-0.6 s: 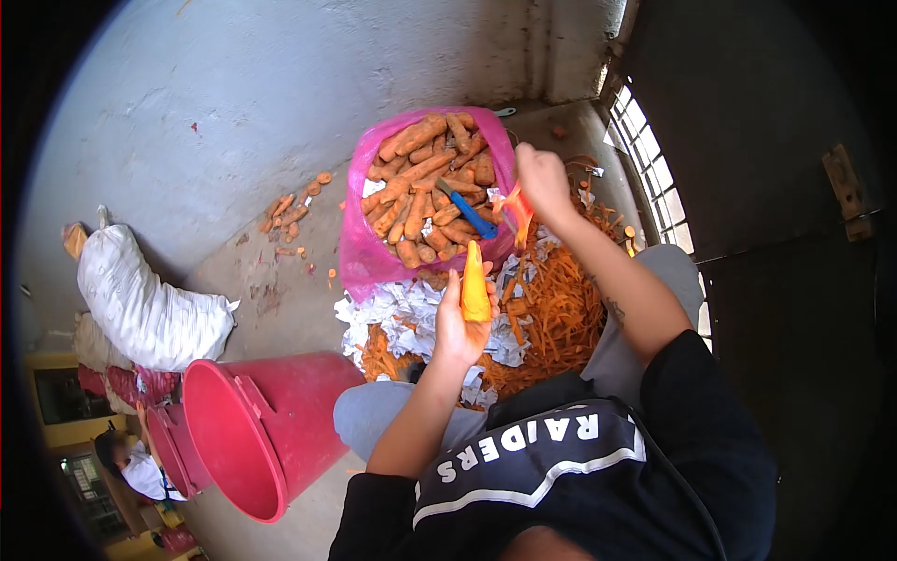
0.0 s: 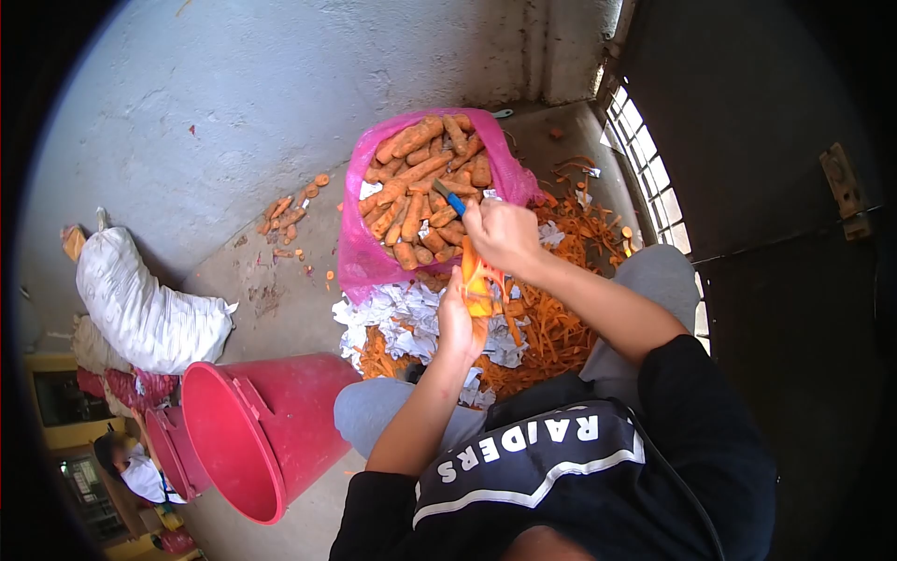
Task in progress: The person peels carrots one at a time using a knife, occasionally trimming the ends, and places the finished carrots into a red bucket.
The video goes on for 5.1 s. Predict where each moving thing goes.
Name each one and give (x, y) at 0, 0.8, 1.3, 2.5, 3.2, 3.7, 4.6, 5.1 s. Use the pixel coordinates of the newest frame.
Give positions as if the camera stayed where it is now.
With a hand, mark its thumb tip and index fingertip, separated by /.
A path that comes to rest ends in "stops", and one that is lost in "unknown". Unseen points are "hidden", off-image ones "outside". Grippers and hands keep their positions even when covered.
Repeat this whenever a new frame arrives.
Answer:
orange plastic peeler: (484, 272) (487, 276) (516, 198) (514, 201) (498, 221) (490, 238) (488, 275) (500, 234)
left hand: (456, 269)/(479, 266) (448, 266)/(474, 261) (457, 270)/(488, 265) (472, 269)/(500, 267) (463, 275)/(485, 268) (464, 277)/(482, 264) (452, 271)/(475, 267) (453, 267)/(482, 263)
right hand: (470, 203)/(486, 222) (467, 215)/(483, 238) (526, 132)/(526, 163) (524, 139)/(527, 166) (502, 150)/(509, 176) (481, 175)/(493, 196) (473, 204)/(487, 229) (496, 164)/(502, 195)

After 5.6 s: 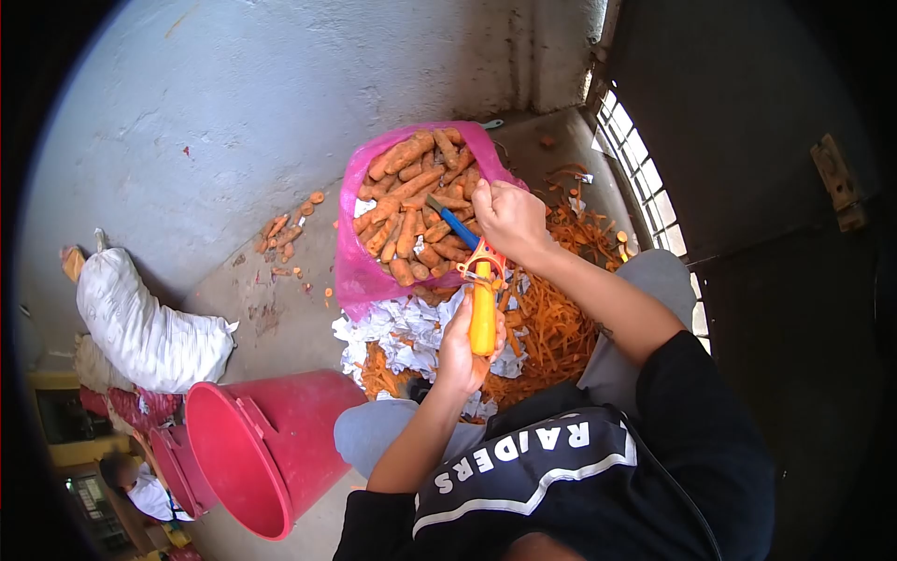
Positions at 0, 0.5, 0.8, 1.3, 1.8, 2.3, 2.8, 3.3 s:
peeled yellow-orange carrot: (484, 311) (468, 315) (456, 300) (421, 288) (405, 280) (383, 256) (402, 261) (408, 300)
orange plastic peeler: (488, 252) (485, 261) (497, 250) (493, 230) (476, 200) stops
blue-handled knife: (454, 223) (454, 223) (454, 223) (454, 223) (454, 223) (440, 215) (432, 237) (458, 285)
left hand: (462, 297)/(492, 296) (444, 295)/(476, 297) (435, 284)/(459, 282) (405, 271)/(425, 265) (386, 277)/(405, 273) (378, 270)/(374, 252) (406, 280)/(386, 255) (414, 303)/(401, 293)
right hand: (480, 186)/(490, 207) (467, 193)/(483, 219) (476, 189)/(492, 224) (483, 189)/(478, 214) (487, 189)/(487, 196) (452, 236)/(456, 216) (427, 216)/(425, 246) (465, 295)/(469, 305)

